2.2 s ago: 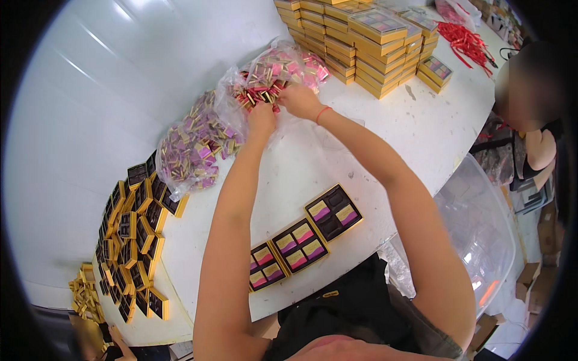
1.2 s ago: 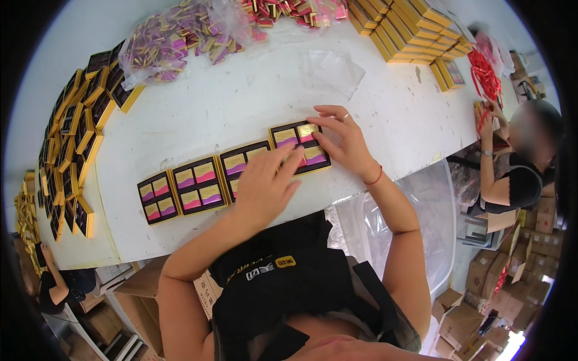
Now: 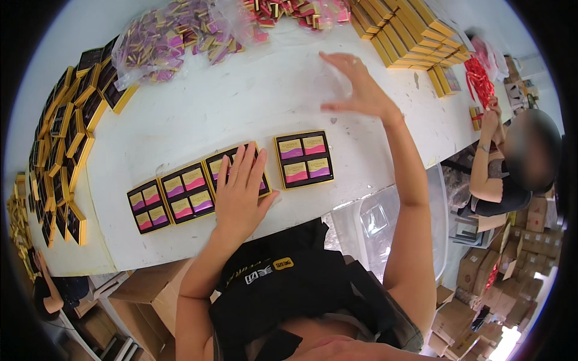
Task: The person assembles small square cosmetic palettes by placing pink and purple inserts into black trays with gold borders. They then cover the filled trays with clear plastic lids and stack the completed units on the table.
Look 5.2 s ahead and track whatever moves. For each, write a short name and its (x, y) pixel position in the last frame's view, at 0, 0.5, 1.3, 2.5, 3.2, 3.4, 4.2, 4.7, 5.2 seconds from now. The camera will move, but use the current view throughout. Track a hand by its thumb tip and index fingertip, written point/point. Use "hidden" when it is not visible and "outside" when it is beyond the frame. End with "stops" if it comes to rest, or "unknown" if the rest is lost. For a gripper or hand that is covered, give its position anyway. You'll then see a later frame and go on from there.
filled gold-edged black tray: (304, 159) (300, 160) (336, 148) stops
filled gold-edged black tray: (238, 176) (229, 174) (236, 173) (357, 146) stops
filled gold-edged black tray: (188, 192) (188, 192) (188, 192) (188, 192) (188, 192) (198, 187) (212, 193) (212, 193) (196, 196)
clear plastic lid: (331, 83) (299, 158) (304, 152) hidden hidden hidden hidden hidden hidden
clear plastic lid: (343, 82) (343, 82) (232, 172) (358, 146) stops
clear plastic lid: hidden hidden hidden hidden hidden (412, 175) (221, 184) (214, 191) (196, 195)
clear plastic lid: hidden hidden hidden hidden hidden (417, 171) (225, 176) (234, 164) (201, 240)
left hand: (275, 195)/(263, 152) (292, 190)/(281, 150) (287, 235)/(296, 226) (334, 186)/(345, 151) (164, 227)/(149, 211) (214, 221)/(200, 197) (236, 222)/(178, 181) (234, 217)/(196, 172) (232, 282)/(165, 194)
right hand: (325, 114)/(319, 61) (298, 191)/(288, 134) (251, 196)/(216, 155) (367, 212)/(386, 208) (417, 208)/(415, 205) (404, 190)/(421, 169) (239, 183)/(238, 157) (249, 167)/(249, 149) (211, 224)/(195, 217)

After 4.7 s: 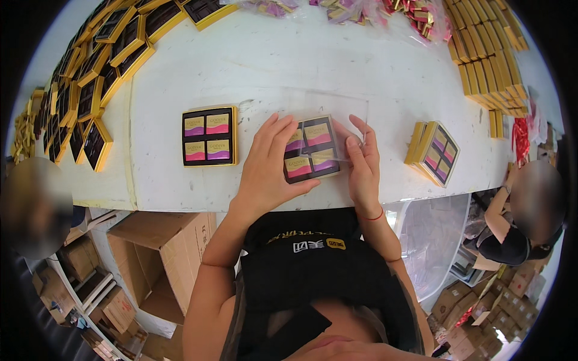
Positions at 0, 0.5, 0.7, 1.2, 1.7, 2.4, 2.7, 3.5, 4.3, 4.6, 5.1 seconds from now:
filled gold-edged black tray: (416, 148) (416, 148) (416, 148) (416, 148) (416, 148) (415, 146) (431, 131) hidden (519, 82) (509, 52) hidden
filled gold-edged black tray: (437, 153) (437, 153) (437, 153) (437, 153) (437, 153) (426, 148) (449, 129) (446, 141) (533, 75) hidden hidden
filled gold-edged black tray: (310, 149) (314, 147) (314, 147) (302, 149) (229, 133) (315, 116) (363, 122) hidden (522, 77) (512, 49) hidden
filled gold-edged black tray: (209, 136) (209, 136) (209, 136) (211, 128) (223, 138) (330, 128) (372, 131) hidden (515, 87) hidden hidden
clear plastic lid: (439, 153) (439, 153) (439, 153) (439, 153) (439, 153) (428, 147) (451, 130) (448, 141) (535, 75) hidden hidden
clear plastic lid: (312, 147) (313, 146) (313, 146) (303, 148) (229, 132) (314, 115) (363, 122) hidden hidden hidden hidden
clear plastic lid: (332, 126) (298, 197) (223, 147) (210, 128) hidden hidden hidden hidden hidden hidden hidden
left hand: (314, 180)/(296, 121) (317, 249)/(276, 133) (251, 188)/(209, 106) (217, 153)/(210, 95) (198, 125)/(197, 102) (303, 106)/(302, 81) (356, 112)/(348, 90) (436, 128)/(440, 132) unknown
right hand: (352, 136)/(349, 118) (316, 182)/(288, 169) (312, 194)/(298, 157) (324, 170)/(289, 121) (244, 161)/(217, 104) (416, 176)/(449, 129) (429, 157)/(463, 123) (464, 173)/(460, 143) unknown

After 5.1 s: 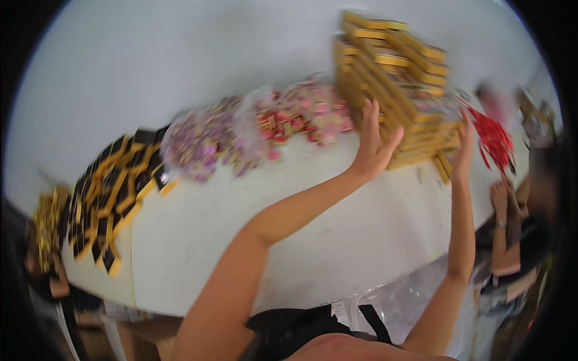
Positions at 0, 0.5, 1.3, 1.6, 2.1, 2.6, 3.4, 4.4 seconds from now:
gold-edged black tray: (165, 179) (164, 178) (217, 240) (263, 241) (269, 238) (273, 250) (278, 249) (287, 247)
gold-edged black tray: hidden (141, 184) (147, 185) (196, 249) (209, 259) (221, 264) stops
gold-edged black tray: hidden (124, 194) (124, 194) (124, 194) (124, 194) (124, 194) (192, 269) (215, 257)
gold-edged black tray: hidden (115, 179) (115, 179) (115, 179) (115, 179) (115, 179) (115, 179) (160, 273)
left hand: (393, 130)/(367, 103) (171, 193)/(163, 180) (160, 197)/(152, 189) (203, 265)/(202, 260) (218, 277)/(213, 266) (194, 246)/(178, 223) (192, 290)/(187, 282) (178, 293)/(159, 267)
right hand: (463, 128)/(458, 112) (317, 241)/(313, 223) (233, 262)/(213, 227) (278, 271)/(270, 226) (279, 264)/(266, 247) (300, 273)/(289, 242) (284, 272)/(282, 234) (285, 274)/(291, 231)

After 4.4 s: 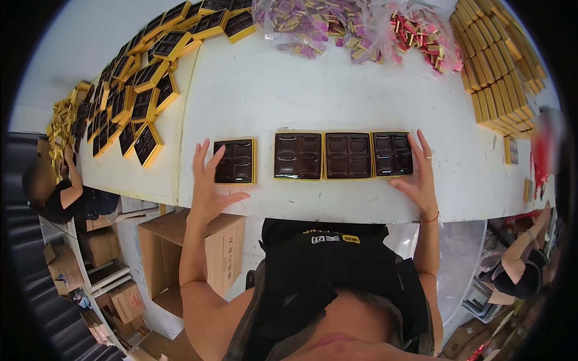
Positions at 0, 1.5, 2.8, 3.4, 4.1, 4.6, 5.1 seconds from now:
gold-edged black tray: (393, 153) (416, 153) stops
gold-edged black tray: (234, 162) (277, 140) stops
purple and gold insert: hidden (315, 35) (267, 128) stops
purple and gold insert: hidden hidden hidden hidden (312, 49) (307, 133) (304, 132)
purple and gold insert: hidden hidden hidden hidden (349, 55) (337, 154) (335, 162)
left hand: (246, 189)/(229, 154) (319, 46)/(318, 26) (266, 129)/(267, 121) (287, 97)/(279, 96) (315, 45)/(311, 42) (298, 131)/(306, 132) (304, 130)/(309, 126)
right hand: (389, 181)/(409, 138) (339, 45)/(342, 43) (294, 152)/(297, 145) (315, 111)/(312, 104) (348, 55)/(349, 53) (341, 160)/(334, 149) (339, 165)/(339, 161)

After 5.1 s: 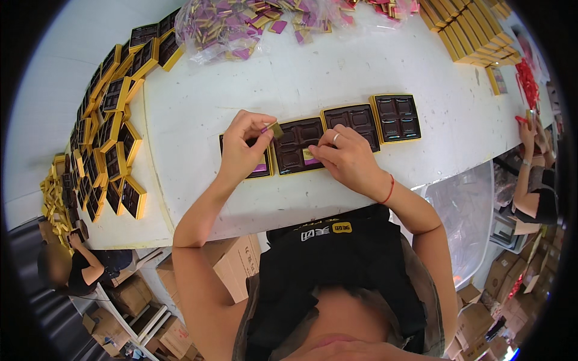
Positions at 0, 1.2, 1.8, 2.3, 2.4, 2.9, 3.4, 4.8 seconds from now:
purple and gold insert: (273, 131) (287, 140) (284, 144) stops
purple and gold insert: hidden hidden hidden (329, 111) (345, 119) (341, 121) (344, 124) (333, 125)
purple and gold insert: hidden hidden hidden (368, 121) (373, 138) (365, 142) stops
left hand: (270, 131)/(273, 126) (284, 145)/(282, 139) (261, 27)/(253, 22) (331, 101)/(318, 99) (339, 112)/(324, 113) (331, 127)/(327, 119) (334, 148)/(340, 118) (385, 112)/(385, 95)
right hand: (319, 156)/(317, 153) (321, 169)/(312, 156) (276, 30)/(273, 29) (376, 122)/(364, 119) (385, 142)/(372, 138) (370, 152)/(367, 140) (353, 179)/(356, 138) (418, 132)/(422, 131)

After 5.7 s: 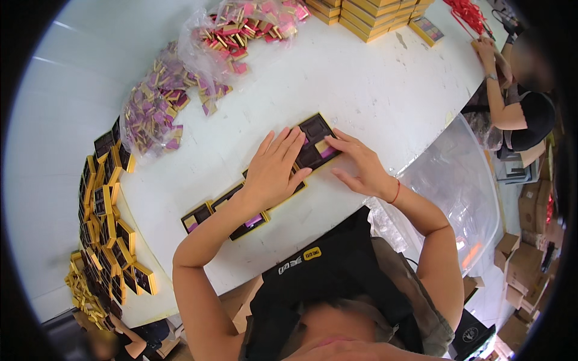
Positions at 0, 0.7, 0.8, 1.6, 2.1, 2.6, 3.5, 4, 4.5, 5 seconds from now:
pink and gold insert: hidden hidden hidden hidden (217, 122) (206, 239) (212, 240) (209, 241) (207, 242) (203, 243)
pink and gold insert: hidden hidden hidden hidden (250, 69) (208, 200) (209, 220) stops
pink and gold insert: hidden hidden hidden hidden hidden hidden hidden hidden (222, 167) (243, 224)
pink and gold insert: hidden hidden hidden hidden hidden hidden hidden hidden (244, 151) (247, 196)
left hand: (303, 164)/(302, 133) (225, 39)/(199, 35) (217, 38)/(197, 38) (256, 73)/(244, 58) (215, 126)/(213, 111) (204, 243)/(193, 235) (226, 247)/(207, 235) (239, 53)/(236, 48) (227, 171)/(224, 158) (243, 224)/(234, 217)
right hand: (332, 174)/(327, 149) (257, 21)/(272, 5) (253, 14)/(266, 3) (272, 59)/(266, 53) (253, 66)/(246, 67) (221, 191)/(203, 187) (223, 213)/(213, 209) (262, 40)/(260, 39) (249, 147)/(240, 140) (253, 191)/(245, 191)

